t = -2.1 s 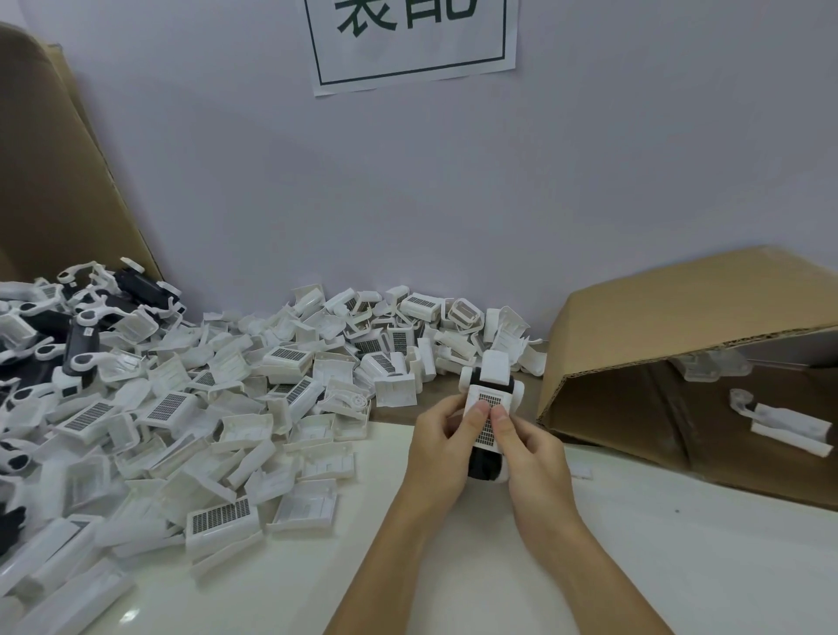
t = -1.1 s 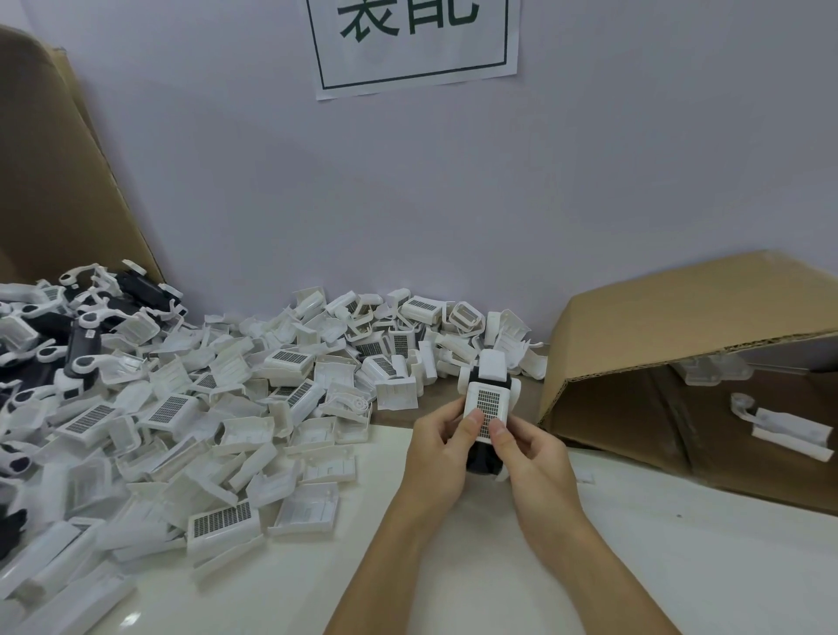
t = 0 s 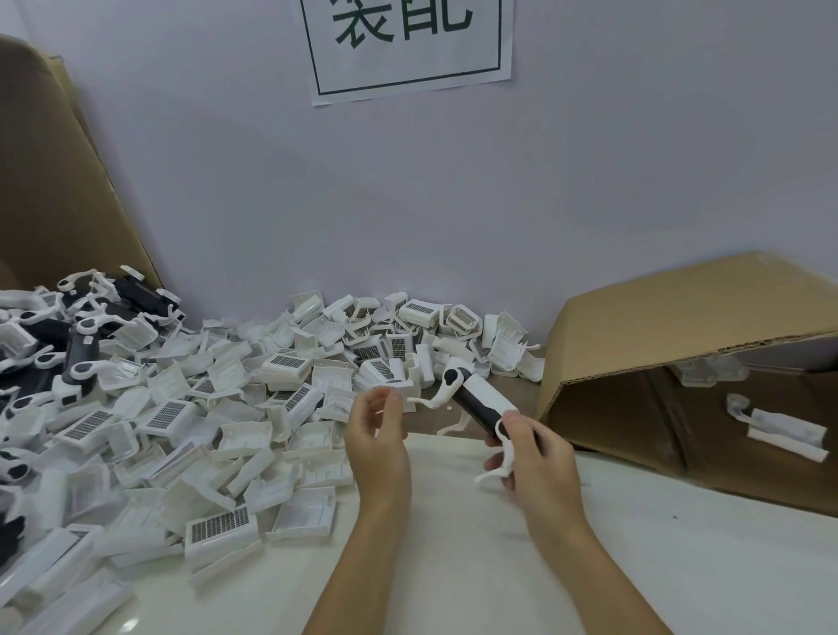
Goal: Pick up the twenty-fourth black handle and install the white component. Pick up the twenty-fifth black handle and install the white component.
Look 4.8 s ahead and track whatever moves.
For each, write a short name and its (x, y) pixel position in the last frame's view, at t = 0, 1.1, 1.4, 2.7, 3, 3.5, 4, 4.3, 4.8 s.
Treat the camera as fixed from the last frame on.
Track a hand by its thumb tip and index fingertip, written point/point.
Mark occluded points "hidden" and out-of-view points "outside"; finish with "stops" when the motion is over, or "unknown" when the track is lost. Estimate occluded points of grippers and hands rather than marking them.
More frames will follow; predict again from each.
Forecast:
black handle with white legs and grille cover: (482, 406) (456, 419) (456, 417) (522, 311) outside hidden hidden hidden hidden
black handle with white legs: (79, 359) (79, 359) (79, 359) (79, 359) (79, 359) (79, 359) (79, 359) (79, 359) (94, 325)
left hand: (392, 395)/(400, 393) (413, 391)/(423, 386) (398, 381)/(416, 393) (365, 387)/(406, 393) (378, 395)/(410, 396) (411, 424)/(428, 417) (424, 406)/(437, 388) (233, 335)/(237, 317) (113, 352)/(82, 380)
right hand: (503, 412)/(487, 430) (459, 462)/(468, 406) (452, 445)/(472, 405) (529, 315)/(509, 308) (684, 270)/(632, 276) (488, 460)/(463, 449) (487, 459)/(459, 454) (480, 464)/(456, 461) (477, 475)/(453, 470)

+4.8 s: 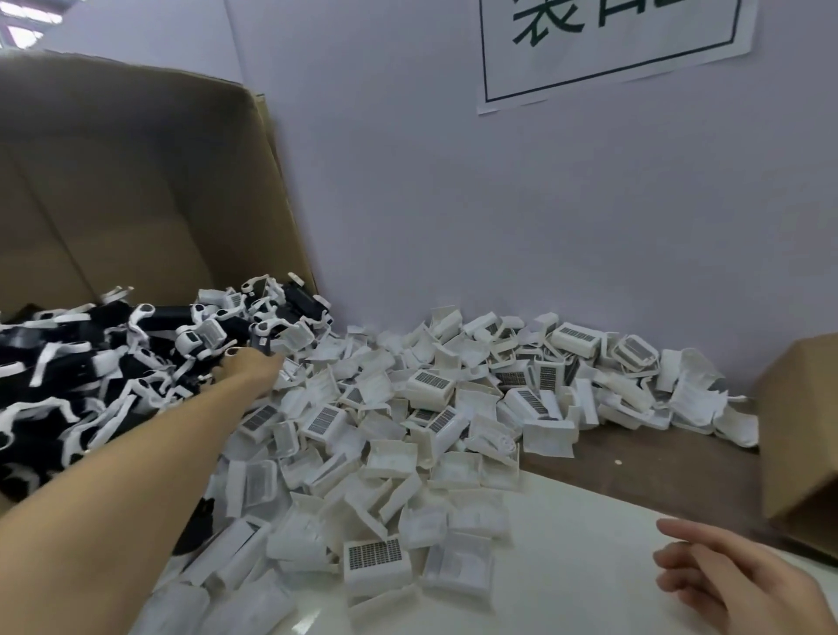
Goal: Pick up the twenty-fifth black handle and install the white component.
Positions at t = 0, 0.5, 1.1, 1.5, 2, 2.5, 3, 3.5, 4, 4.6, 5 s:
black handle with white legs: (273, 327) (288, 298) (629, 452) (658, 501) (688, 474) (698, 487) (705, 495) (691, 482) (735, 531) (731, 537) (732, 529)
left hand: (283, 352)/(258, 374) (300, 313)/(276, 311) (603, 465)/(630, 444) (625, 515)/(657, 479) (679, 443)/(688, 454) (704, 464)/(713, 467) (711, 472)/(718, 479) (701, 478)/(710, 466) (690, 545)/(716, 558) (699, 553)/(709, 553) (703, 548)/(722, 535)
right hand: (680, 569)/(649, 557) (688, 555)/(650, 542) (704, 523)/(740, 480) (677, 540)/(703, 478) (685, 516)/(710, 485) (654, 534)/(683, 486) (663, 534)/(687, 524) (646, 538)/(686, 467) (716, 532)/(764, 459) (702, 505)/(740, 473) (720, 507)/(762, 461)

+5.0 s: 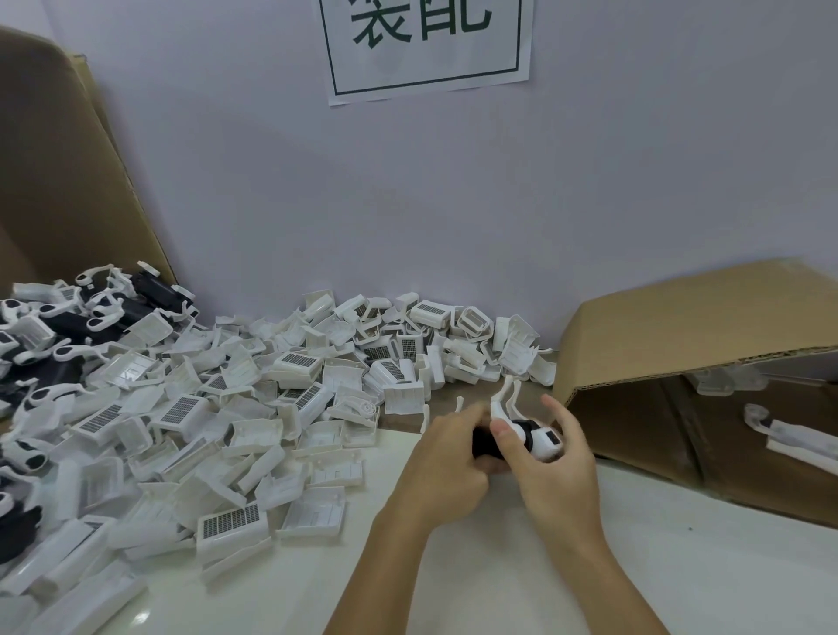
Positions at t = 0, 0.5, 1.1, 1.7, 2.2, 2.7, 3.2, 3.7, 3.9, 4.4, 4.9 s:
black handle with white legs: (511, 439) (424, 409) (430, 410) (474, 412) (472, 414) (475, 414) (475, 413) (475, 414) (474, 414) (468, 413) (484, 397)
left hand: (495, 457)/(504, 444) (409, 386)/(431, 388) (409, 390)/(441, 382) (465, 400)/(477, 399) (461, 401)/(478, 403) (464, 402)/(476, 399) (466, 399)/(479, 401) (466, 399)/(479, 401) (464, 399)/(478, 402) (460, 396)/(476, 397) (453, 398)/(474, 411)
right hand: (497, 422)/(533, 388) (532, 424)/(529, 395) (507, 470)/(486, 438) (476, 450)/(470, 436) (479, 460)/(470, 442) (477, 452)/(470, 437) (479, 457)/(472, 440) (478, 461)/(471, 437) (477, 462)/(471, 438) (469, 459)/(472, 432) (481, 441)/(498, 418)

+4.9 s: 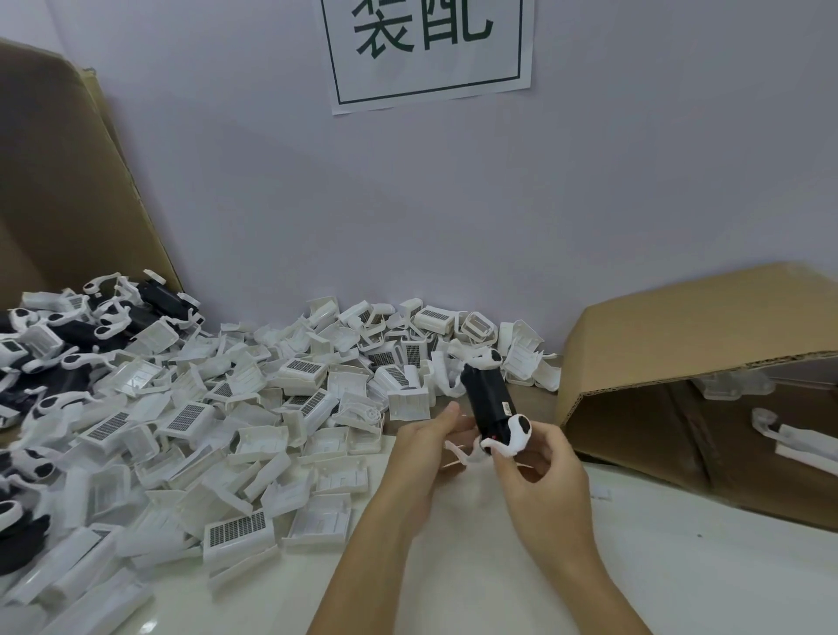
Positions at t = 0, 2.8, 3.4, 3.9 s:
black handle with white legs: (490, 403) (461, 417) (447, 415) (503, 426)
white grille cover: (318, 521) (511, 412) (511, 442) (521, 433)
left hand: (458, 404)/(479, 417) (454, 398)/(457, 393) (451, 403)/(455, 390) (485, 413)/(512, 416)
right hand: (487, 447)/(504, 424) (510, 412)/(513, 369) (498, 444)/(516, 409) (510, 427)/(515, 407)

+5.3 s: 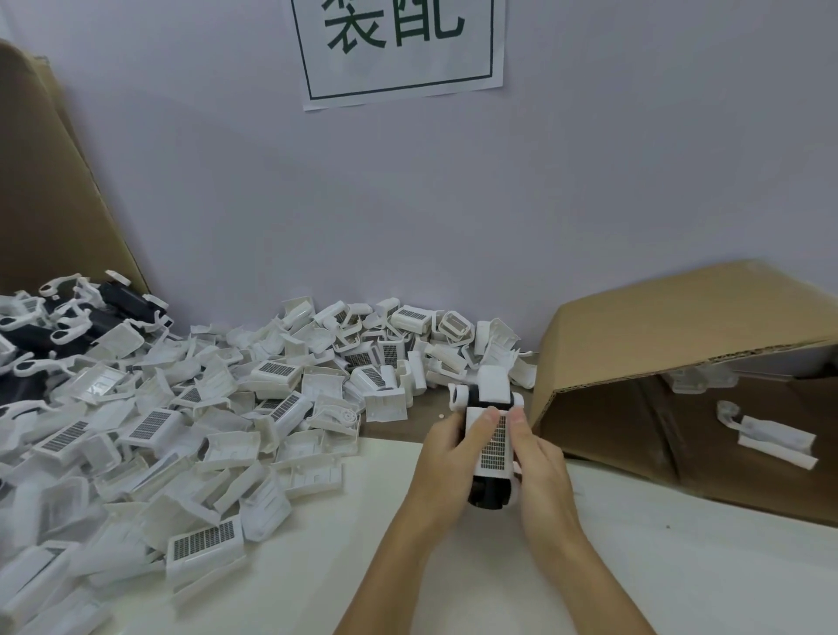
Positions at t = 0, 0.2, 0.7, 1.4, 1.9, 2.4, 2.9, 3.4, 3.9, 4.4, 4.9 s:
black handle with white legs: (490, 443) (493, 444) (491, 445) (495, 435) (489, 414) (495, 400) (499, 402) (481, 401) (397, 423) (421, 401) (462, 387)
white grille cover: (491, 443) (495, 445) (491, 447) (495, 437) (489, 412) (498, 400) (491, 398) (484, 396) (377, 418) (419, 395) (473, 365)
left hand: (497, 406)/(511, 422) (494, 404)/(512, 429) (488, 402)/(520, 422) (483, 424)/(495, 425) (480, 422)/(489, 413) (461, 390)/(490, 399) (418, 377)/(441, 402) (458, 387)/(482, 408) (384, 380)/(421, 392) (434, 379)/(430, 392) (372, 335)/(389, 353)
right hand: (512, 406)/(470, 421) (511, 411)/(475, 415) (498, 410)/(469, 415) (497, 414)/(484, 408) (489, 420)/(477, 414) (474, 429)/(485, 402) (528, 406)/(487, 417) (472, 424)/(487, 403) (507, 436)/(497, 400) (429, 452)/(445, 402) (469, 383)/(446, 396)

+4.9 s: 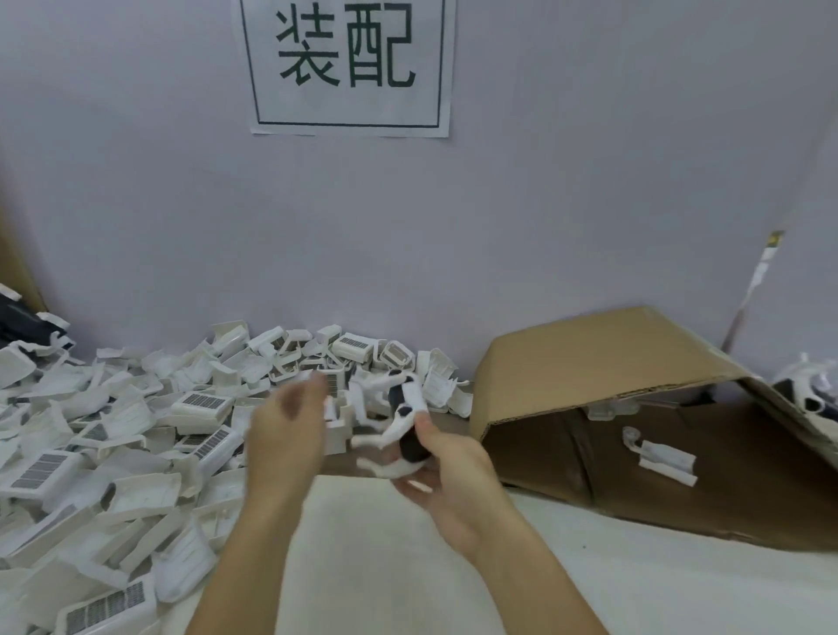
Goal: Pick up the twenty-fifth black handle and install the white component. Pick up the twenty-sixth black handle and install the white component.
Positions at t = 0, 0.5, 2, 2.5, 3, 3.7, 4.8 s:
black handle with white legs: hidden hidden outside outside (3, 519) (239, 383) (397, 466)
left hand: (317, 370)/(334, 387) (284, 440)/(293, 458) unknown
right hand: (413, 417)/(390, 431) (459, 419)/(441, 422) unknown

